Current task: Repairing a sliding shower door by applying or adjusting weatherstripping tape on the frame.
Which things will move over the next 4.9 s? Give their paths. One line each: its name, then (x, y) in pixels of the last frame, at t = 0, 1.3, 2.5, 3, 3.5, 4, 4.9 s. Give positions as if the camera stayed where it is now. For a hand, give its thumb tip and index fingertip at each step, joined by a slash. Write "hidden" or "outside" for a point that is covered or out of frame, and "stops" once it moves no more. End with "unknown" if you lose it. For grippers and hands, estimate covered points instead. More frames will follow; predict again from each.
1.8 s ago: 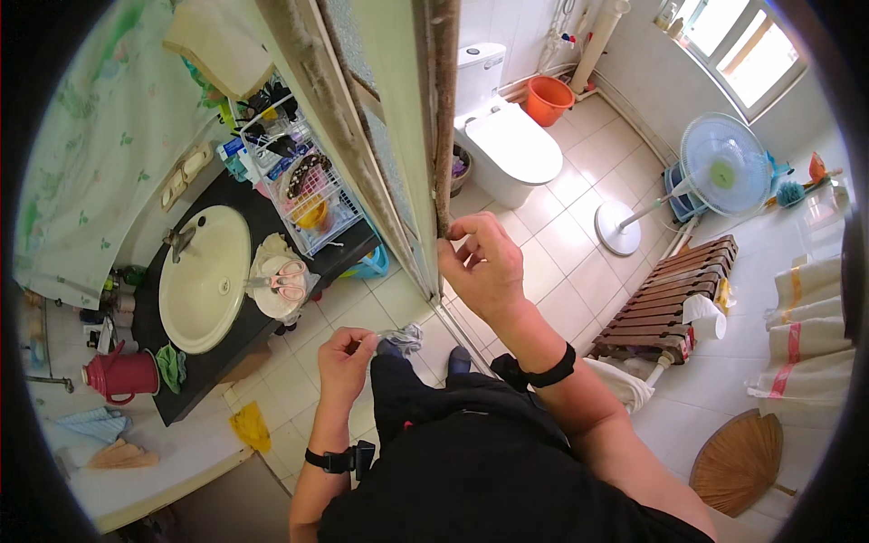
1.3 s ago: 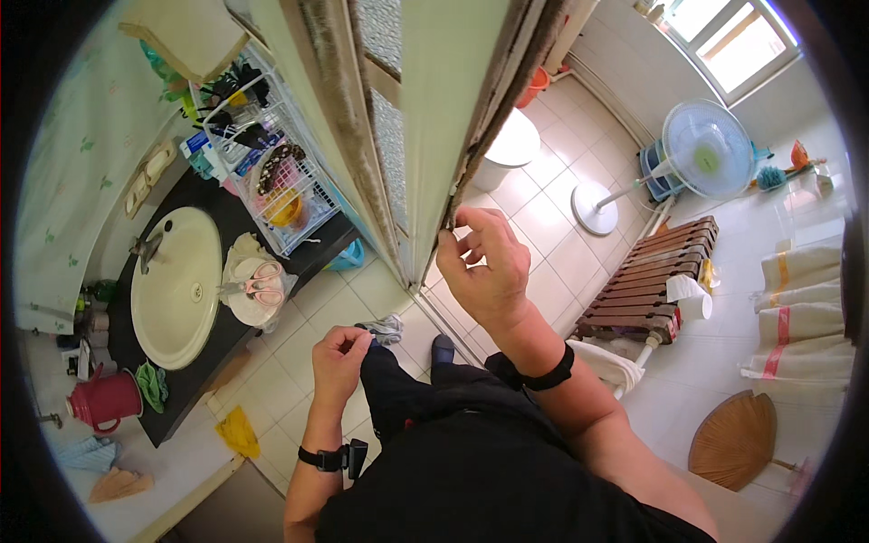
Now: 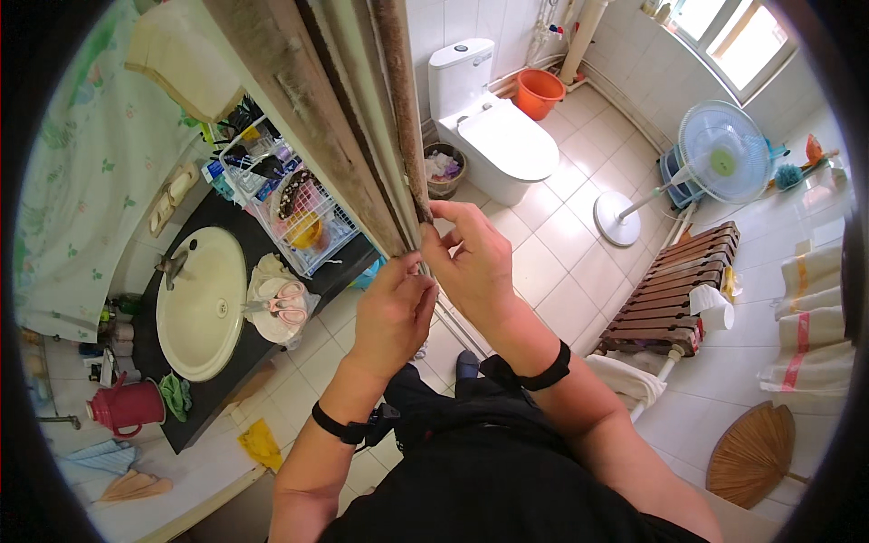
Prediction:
brown fuzzy weatherstrip: (411, 143) (387, 151) (470, 163) (471, 168) (479, 165) stops
right hand: (428, 232)/(435, 211) (418, 223)/(425, 206) (441, 225)/(442, 205) (441, 216)/(441, 206) (441, 224)/(443, 206) (444, 221)/(446, 199) (443, 214)/(449, 202)

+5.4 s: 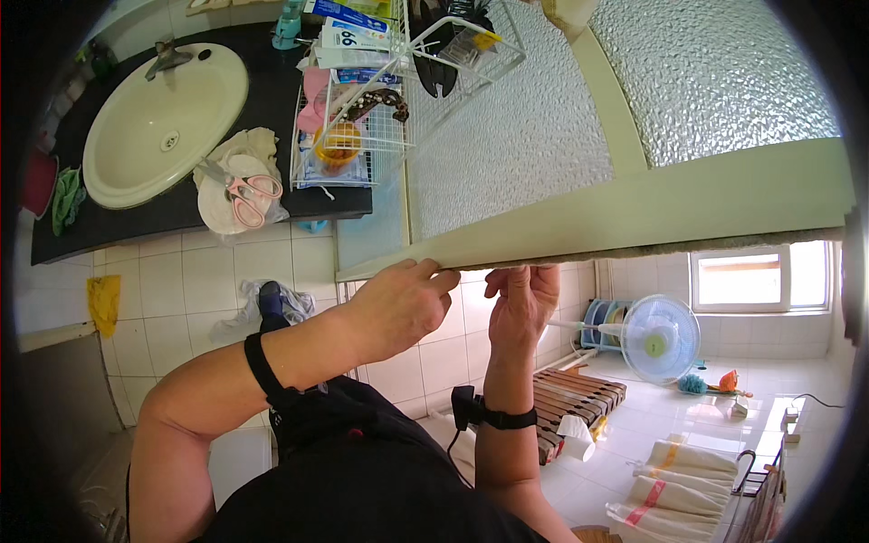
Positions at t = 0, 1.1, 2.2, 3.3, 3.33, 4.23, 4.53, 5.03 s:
brown fuzzy weatherstrip: (570, 261) (566, 267) (540, 265) (527, 260) (528, 259) (439, 178) (432, 166) (434, 164)
left hand: (427, 312)/(432, 300) (383, 325)/(379, 322) (379, 324)/(375, 321) (369, 321)/(363, 320) (367, 321)/(362, 320) (331, 335)/(327, 331) (329, 340)/(326, 335) (321, 341)/(318, 338)
right hand: (520, 261)/(520, 252) (520, 266)/(514, 258) (482, 260)/(484, 256) (456, 274)/(470, 260) (458, 276)/(469, 262) (450, 276)/(459, 263) (452, 276)/(462, 269) (463, 261)/(476, 257)

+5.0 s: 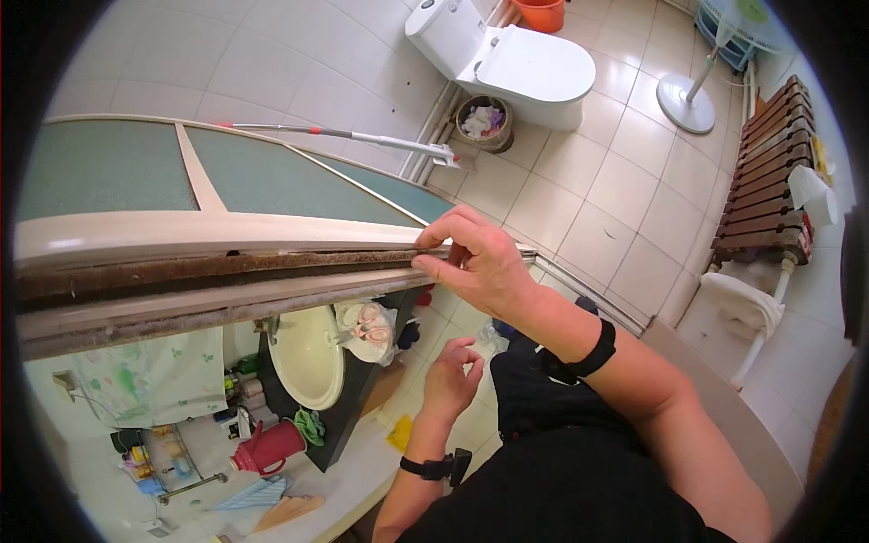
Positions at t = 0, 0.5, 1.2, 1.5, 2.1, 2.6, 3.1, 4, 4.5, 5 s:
brown fuzzy weatherstrip: (333, 259) (334, 288) (356, 317) (356, 317) (366, 316) (392, 307) (423, 292) (438, 276) (414, 282) (377, 298)
left hand: (480, 362)/(476, 362) (481, 371)/(477, 371) (479, 367)/(473, 365) (479, 364)/(472, 362) (483, 362)/(479, 354) (482, 363)/(480, 355) (483, 363)/(480, 358) (484, 375)/(480, 371) (488, 352)/(483, 335) (464, 371)/(459, 374)
right hand: (423, 264)/(427, 248) (421, 282)/(427, 269) (432, 276)/(437, 264) (429, 276)/(438, 265) (435, 274)/(443, 261) (452, 276)/(461, 264) (475, 291)/(476, 285) (474, 278)/(477, 256) (457, 275)/(462, 260) (432, 269)/(441, 260)

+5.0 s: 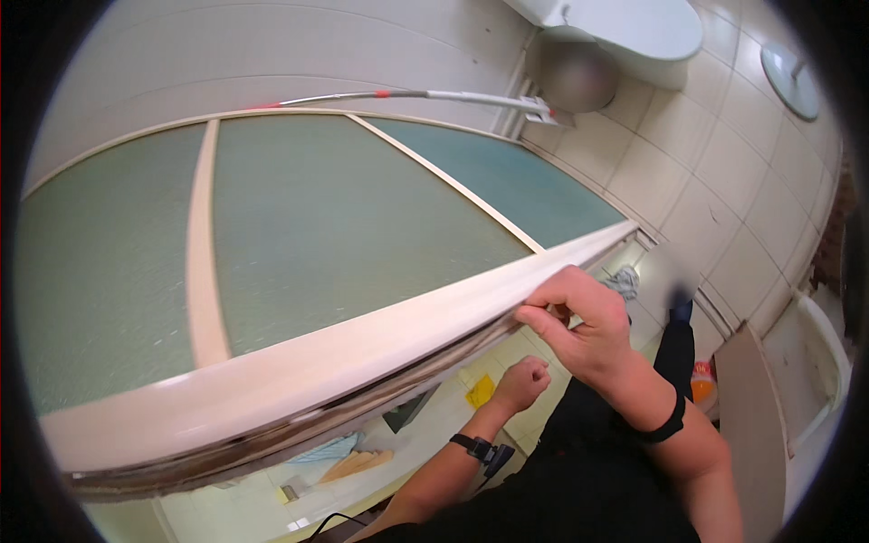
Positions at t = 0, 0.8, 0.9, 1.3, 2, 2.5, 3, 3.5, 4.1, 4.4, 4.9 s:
brown fuzzy weatherstrip: (448, 354) (230, 288) (206, 304) (211, 267) (218, 300) (237, 298) (143, 334) (109, 354) (75, 365) (72, 369) (62, 364)
left hand: (546, 375)/(541, 375) (521, 368)/(515, 369) (519, 368)/(513, 368) (524, 368)/(518, 368) (532, 391)/(529, 390) (535, 395)/(533, 395) (540, 394)/(538, 393) (552, 382)/(552, 382) (540, 375)/(542, 377) stops
right hand: (519, 316)/(531, 307) (526, 309)/(536, 293) (518, 322)/(524, 297) (513, 316)/(528, 307) (428, 367)/(430, 365) (421, 358)/(424, 353) (306, 413)/(284, 417) (262, 392)/(230, 408) (198, 407)/(161, 418) (199, 407)/(165, 415) (202, 413)/(166, 419)

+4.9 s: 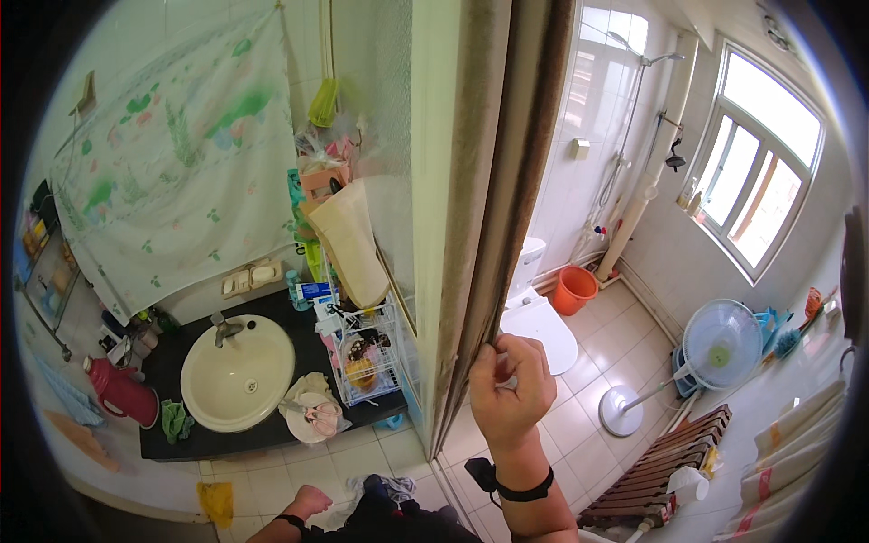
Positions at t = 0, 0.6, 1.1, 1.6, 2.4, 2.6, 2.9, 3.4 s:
brown fuzzy weatherstrip: (508, 271) (532, 267) (528, 274) (505, 307) (448, 357) (434, 365) (420, 369) (407, 397)
right hand: (488, 347)/(497, 338) (502, 332)/(512, 322) (499, 338)/(510, 325) (476, 367)/(489, 352) (450, 421)/(461, 407) (448, 422)/(461, 410) (448, 421)/(458, 414) (446, 426)/(459, 418)

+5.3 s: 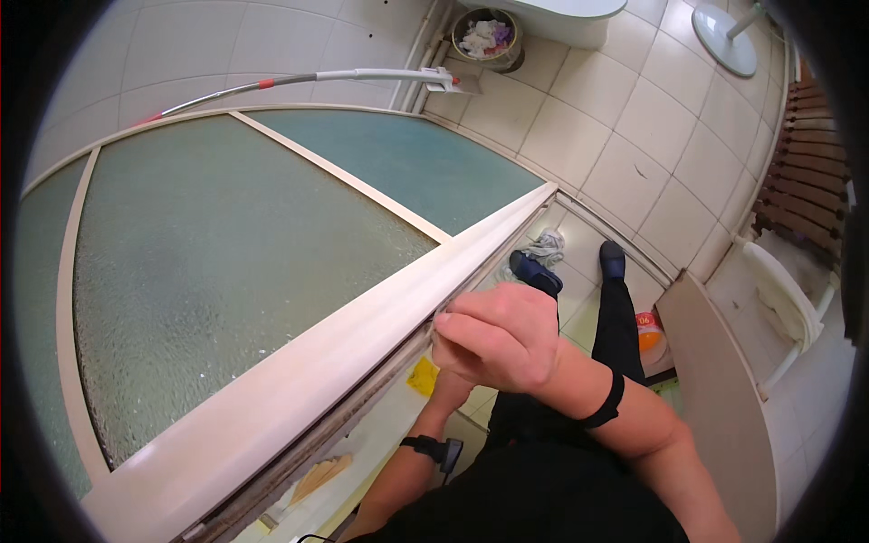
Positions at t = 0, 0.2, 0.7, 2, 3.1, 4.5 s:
brown fuzzy weatherstrip: (414, 338) (412, 344) (407, 350) (439, 343) (315, 421) (386, 367)
left hand: (486, 371)/(484, 363) (485, 371)/(486, 362) (481, 376)/(484, 368) (477, 368)/(480, 361) (478, 360)/(470, 354) (468, 380)/(470, 379)
right hand: (446, 318)/(445, 319) (453, 322)/(442, 318) (443, 325)/(434, 320) (458, 344)/(448, 324) (384, 397)/(393, 379) (388, 378)/(414, 307)

